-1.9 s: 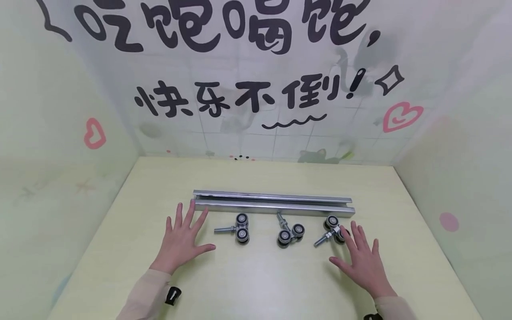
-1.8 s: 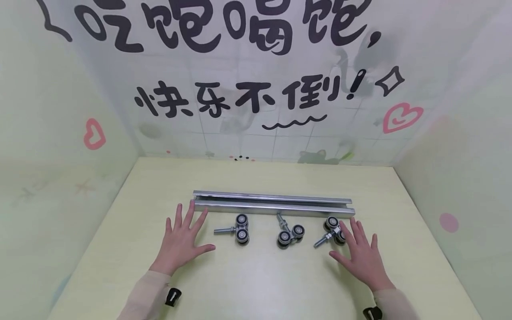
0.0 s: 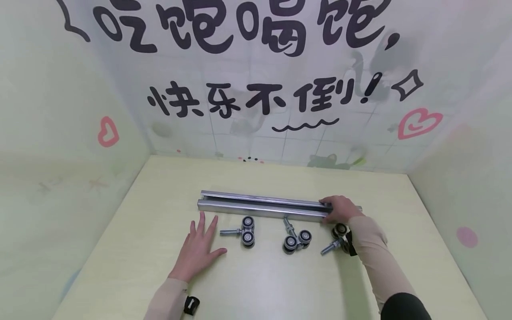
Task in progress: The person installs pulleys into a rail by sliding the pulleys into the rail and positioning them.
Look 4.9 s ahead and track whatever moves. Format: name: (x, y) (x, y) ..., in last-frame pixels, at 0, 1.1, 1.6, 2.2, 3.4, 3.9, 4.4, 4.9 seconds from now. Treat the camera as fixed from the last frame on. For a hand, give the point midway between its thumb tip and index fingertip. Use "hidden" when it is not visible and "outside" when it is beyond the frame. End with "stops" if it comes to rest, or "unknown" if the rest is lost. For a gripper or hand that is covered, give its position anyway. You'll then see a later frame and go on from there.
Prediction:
metal four-wheel pulley with threaded bolt: (244, 232) (244, 231) (244, 231) (244, 231) (227, 232) (221, 233) (223, 232) (225, 232)
left hand: (215, 232) (223, 230) (224, 232) (223, 232) (206, 235) (199, 237) (201, 234) (203, 233)

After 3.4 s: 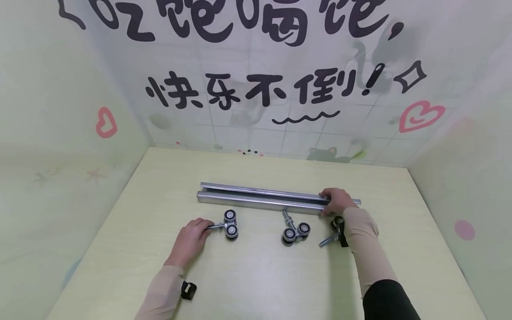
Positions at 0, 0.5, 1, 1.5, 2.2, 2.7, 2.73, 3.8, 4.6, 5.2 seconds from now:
left hand: (206, 228) (199, 230) (201, 226) (203, 225) (219, 218) (227, 213) (227, 213) (227, 215) (225, 214) (222, 215)

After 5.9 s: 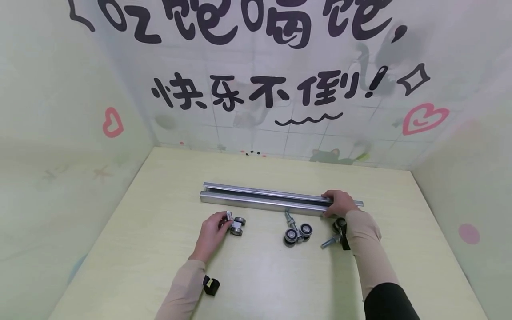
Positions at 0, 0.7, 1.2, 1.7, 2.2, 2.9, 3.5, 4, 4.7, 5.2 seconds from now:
metal four-wheel pulley with threaded bolt: (234, 223) (234, 223) (229, 220) (215, 216) (202, 213) (188, 203) (187, 195) (190, 190) (197, 189) (202, 188)
left hand: (225, 218) (225, 218) (220, 214) (205, 210) (192, 205) (177, 196) (175, 188) (179, 182) (187, 183) (192, 182)

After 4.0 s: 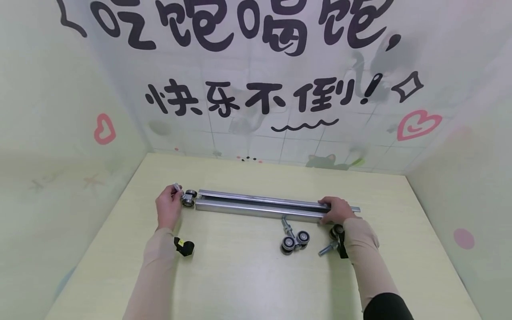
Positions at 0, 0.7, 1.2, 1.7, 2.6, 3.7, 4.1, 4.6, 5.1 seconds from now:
metal four-wheel pulley with threaded bolt: (186, 196) (192, 196) (197, 195) (199, 195) (204, 194) (217, 196) stops
left hand: (174, 189) (182, 189) (188, 189) (189, 190) (195, 190) (211, 193) (208, 201) (206, 205) (206, 205)
right hand: (312, 211) (312, 211) (312, 211) (312, 211) (312, 211) (312, 212) (312, 212) (312, 212) (293, 202)

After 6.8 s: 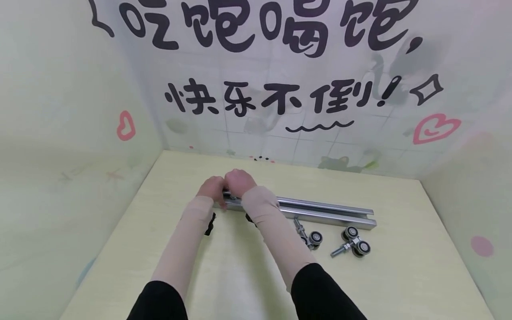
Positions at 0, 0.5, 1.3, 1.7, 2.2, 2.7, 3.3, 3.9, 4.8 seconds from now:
metal four-wheel pulley with threaded bolt: (233, 196) (241, 197) (253, 197) (261, 198) (271, 199) (282, 200) (291, 201) (309, 204) (328, 206)
right hand: (226, 186) (233, 187) (247, 189) (258, 189) (270, 190) (282, 190) (292, 194) (308, 197) (329, 199)

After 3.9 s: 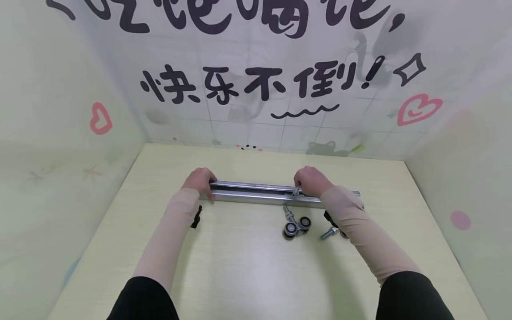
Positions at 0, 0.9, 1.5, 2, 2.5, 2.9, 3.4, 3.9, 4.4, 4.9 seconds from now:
metal four-wheel pulley with threaded bolt: (296, 192) (315, 193) (329, 194) (341, 195) (348, 196) (349, 196) (349, 196) (351, 195) stops
right hand: (295, 185) (315, 186) (330, 188) (344, 189) (351, 190) (352, 189) (354, 188) (317, 189) (310, 197) (309, 196)

